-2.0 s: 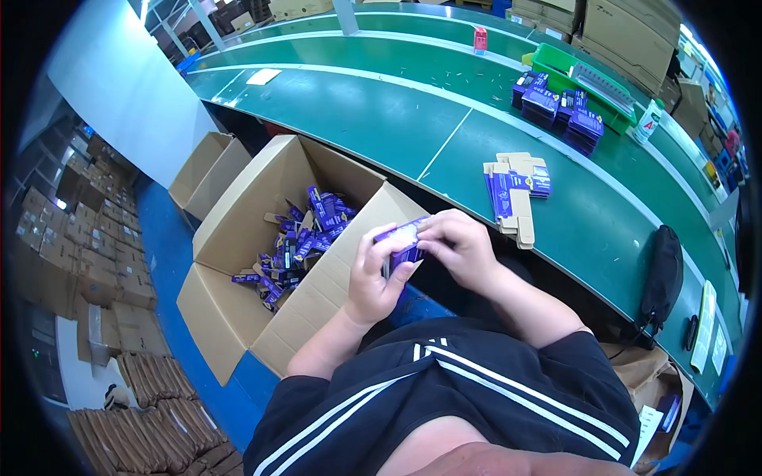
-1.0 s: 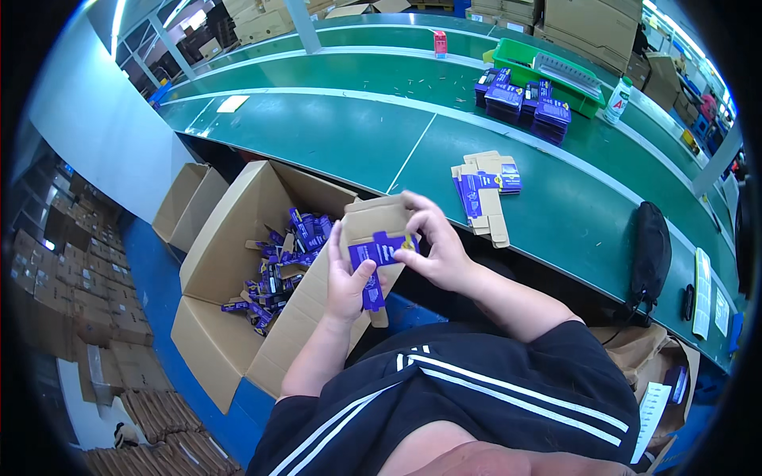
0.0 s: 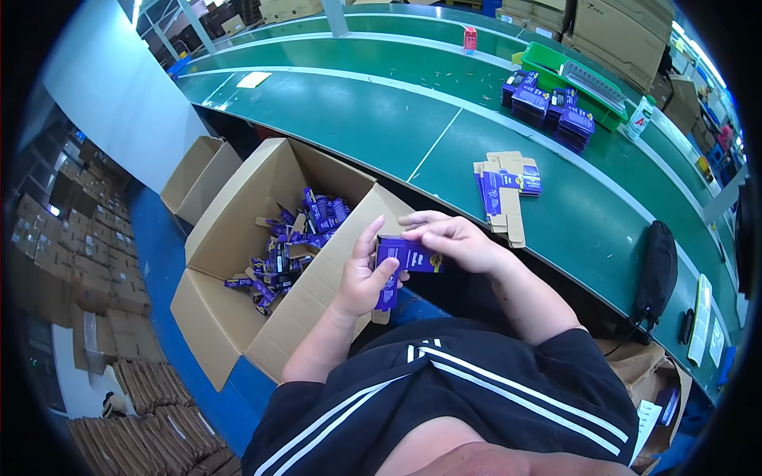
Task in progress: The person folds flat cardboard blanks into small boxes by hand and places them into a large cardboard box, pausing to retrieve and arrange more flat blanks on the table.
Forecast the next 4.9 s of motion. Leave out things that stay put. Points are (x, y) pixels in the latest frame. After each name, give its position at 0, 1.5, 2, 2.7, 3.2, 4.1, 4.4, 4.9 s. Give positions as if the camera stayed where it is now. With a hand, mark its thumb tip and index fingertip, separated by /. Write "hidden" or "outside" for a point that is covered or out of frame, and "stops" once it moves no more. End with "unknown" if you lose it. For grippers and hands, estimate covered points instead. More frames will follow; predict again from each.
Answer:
purple cardboard box blank: (402, 258) (282, 228) hidden hidden hidden hidden hidden hidden
purple cardboard box blank: (502, 189) (503, 188) (404, 245) (409, 254) (405, 259) (393, 253) (399, 250) (315, 215)
left hand: (397, 263)/(386, 225) (294, 236)/(317, 225) (401, 244)/(412, 225) (408, 263)/(385, 221) (405, 267)/(391, 222) (401, 262)/(394, 243) (407, 273)/(402, 251) (303, 241)/(325, 235)
right hand: (421, 246)/(405, 232) (518, 187)/(527, 173) (425, 247)/(428, 227) (430, 229)/(428, 227) (426, 245)/(407, 233) (415, 255)/(409, 240) (422, 256)/(418, 240) (511, 186)/(519, 169)

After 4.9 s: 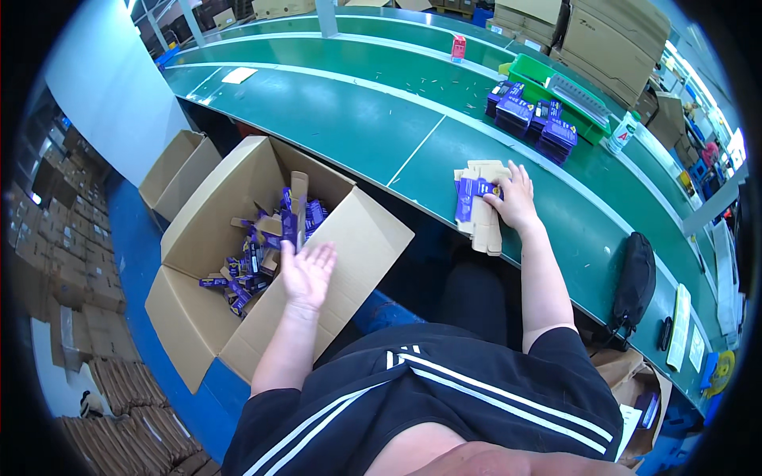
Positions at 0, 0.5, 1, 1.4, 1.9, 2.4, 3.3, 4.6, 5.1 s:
purple cardboard box blank: (480, 198) (376, 255) (372, 253) (383, 266) (372, 269) (365, 249) (377, 261) hidden hidden
purple cardboard box blank: hidden (475, 199) (475, 199) (475, 199) (475, 199) (475, 199) (475, 199) (371, 250) (386, 262)
left hand: (279, 242)/(301, 237) (375, 260)/(375, 227) (367, 260)/(342, 221) (378, 274)/(356, 225) (371, 265)/(366, 239) (375, 265)/(366, 247) (364, 272)/(361, 248) (368, 262)/(352, 227) (378, 272)/(352, 225)
right hand: (491, 194)/(499, 177) (397, 264)/(395, 239) (402, 252)/(402, 231) (410, 239)/(398, 232) (396, 260)/(382, 251) (390, 260)/(384, 245) (411, 247)/(407, 234) (398, 247)/(392, 227) (404, 237)/(392, 234)

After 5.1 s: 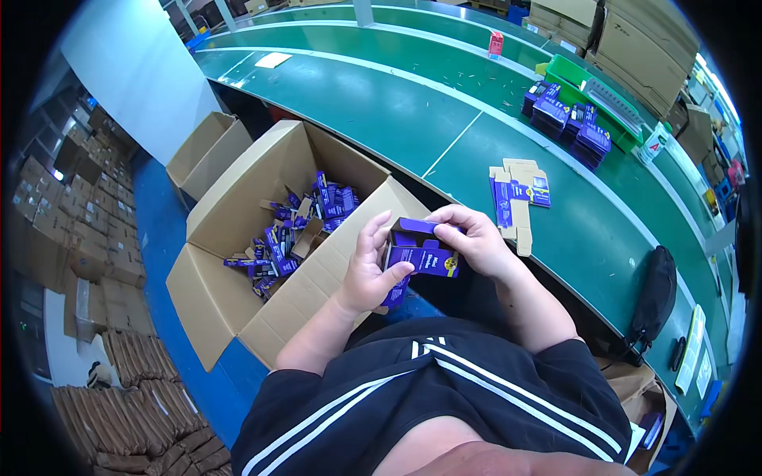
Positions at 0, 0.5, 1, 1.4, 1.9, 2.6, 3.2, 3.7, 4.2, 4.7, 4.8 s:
purple cardboard box blank: (419, 253) (402, 253) (400, 243) (396, 234) hidden hidden hidden hidden hidden hidden hidden
purple cardboard box blank: (513, 199) (513, 199) (513, 199) (513, 199) (484, 189) (403, 242) (398, 248) (410, 259) (398, 260) (393, 243) (394, 246)
left hand: (409, 263)/(387, 214) (400, 254)/(397, 230) (404, 254)/(397, 237) (380, 246)/(369, 220) (335, 225)/(345, 214) (402, 250)/(390, 219) (396, 252)/(378, 222) (403, 265)/(391, 220) (395, 255)/(396, 238) stops
right hand: (438, 230)/(426, 225) (426, 254)/(416, 245) (421, 248)/(416, 238) (452, 224)/(452, 205) (493, 195)/(502, 177) (430, 247)/(433, 220) (431, 244)/(429, 228) (432, 242)/(418, 232) (424, 261)/(411, 245) (417, 248)/(409, 237) (418, 249)/(413, 239)

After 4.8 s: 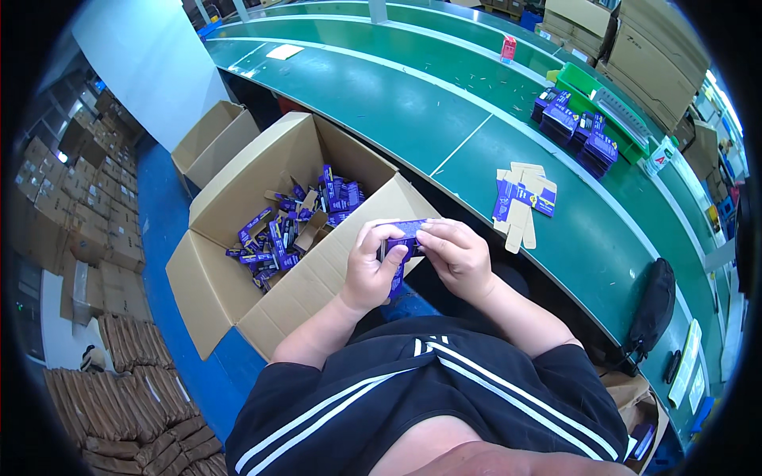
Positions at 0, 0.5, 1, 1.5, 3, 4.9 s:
purple cardboard box blank: (401, 240) (405, 236) (409, 240) (301, 213) hidden hidden
purple cardboard box blank: (520, 200) (520, 200) (520, 200) (514, 198) (411, 250) hidden
left hand: (406, 249)/(402, 233) (409, 255)/(405, 238) (409, 256)/(402, 238) (285, 213)/(294, 202) (407, 256)/(388, 204) (301, 219)/(324, 212)
right hand: (424, 246)/(419, 236) (425, 252)/(423, 247) (427, 251)/(425, 247) (509, 191)/(518, 177) (439, 229)/(430, 217) (526, 193)/(532, 186)

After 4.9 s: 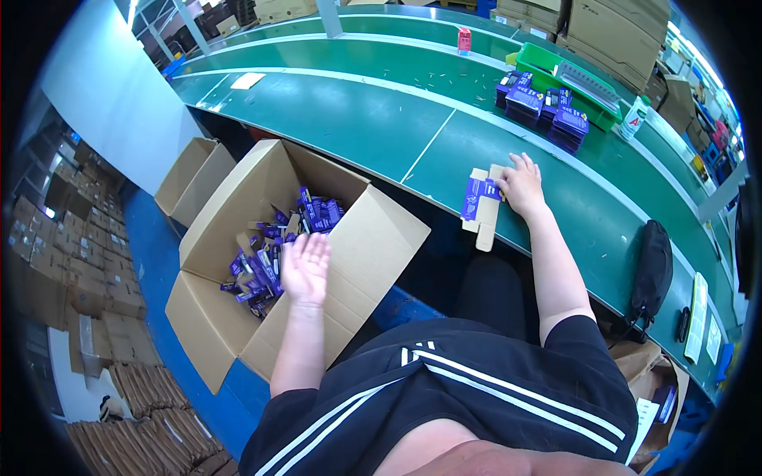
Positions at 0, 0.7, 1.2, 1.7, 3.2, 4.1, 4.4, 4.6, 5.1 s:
purple cardboard box blank: (485, 198) (464, 226) (422, 232) (396, 238) (389, 266) (392, 244) (260, 192) hidden hidden
left hand: (284, 244)/(306, 233) (452, 240)/(454, 234) (404, 263)/(409, 242) (392, 258)/(382, 222) (378, 264)/(374, 232) (397, 275)/(390, 257) (244, 215)/(221, 204) (295, 166)/(268, 150) (501, 77)/(489, 78)
right hand: (504, 183)/(509, 175) (462, 222)/(474, 206) (434, 240)/(450, 220) (413, 257)/(421, 233) (411, 255)/(400, 246) (412, 245)/(410, 230) (520, 186)/(518, 177) (587, 138)/(583, 135) (578, 110)/(569, 130)

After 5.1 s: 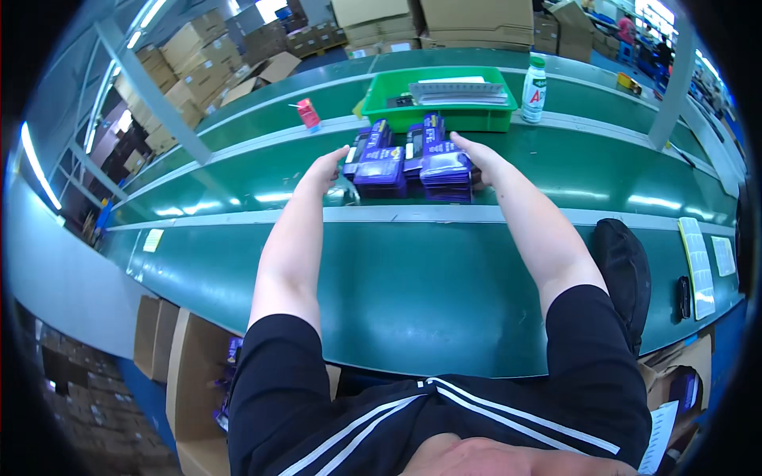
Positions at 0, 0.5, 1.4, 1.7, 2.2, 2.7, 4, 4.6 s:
stack of flat purple blanks: (375, 161) (376, 161) (334, 203) (342, 260) (340, 267) (332, 273) (329, 295) (329, 295)
stack of flat purple blanks: (438, 158) (443, 161) (422, 193) (424, 254) (423, 260) (420, 259) (419, 264) (423, 272)
left hand: (342, 150)/(336, 154) (365, 148)/(364, 155) (337, 227)/(334, 198) (339, 273)/(331, 257) (324, 289)/(330, 284) (347, 256)/(343, 199) (440, 216)/(436, 201) (443, 240)/(430, 224)
right hand: (450, 133)/(455, 158) (452, 140)/(448, 151) (451, 228)/(453, 198) (463, 256)/(455, 249) (480, 268)/(463, 268) (440, 240)/(424, 207) (442, 269)/(417, 252) (465, 278)/(477, 226)

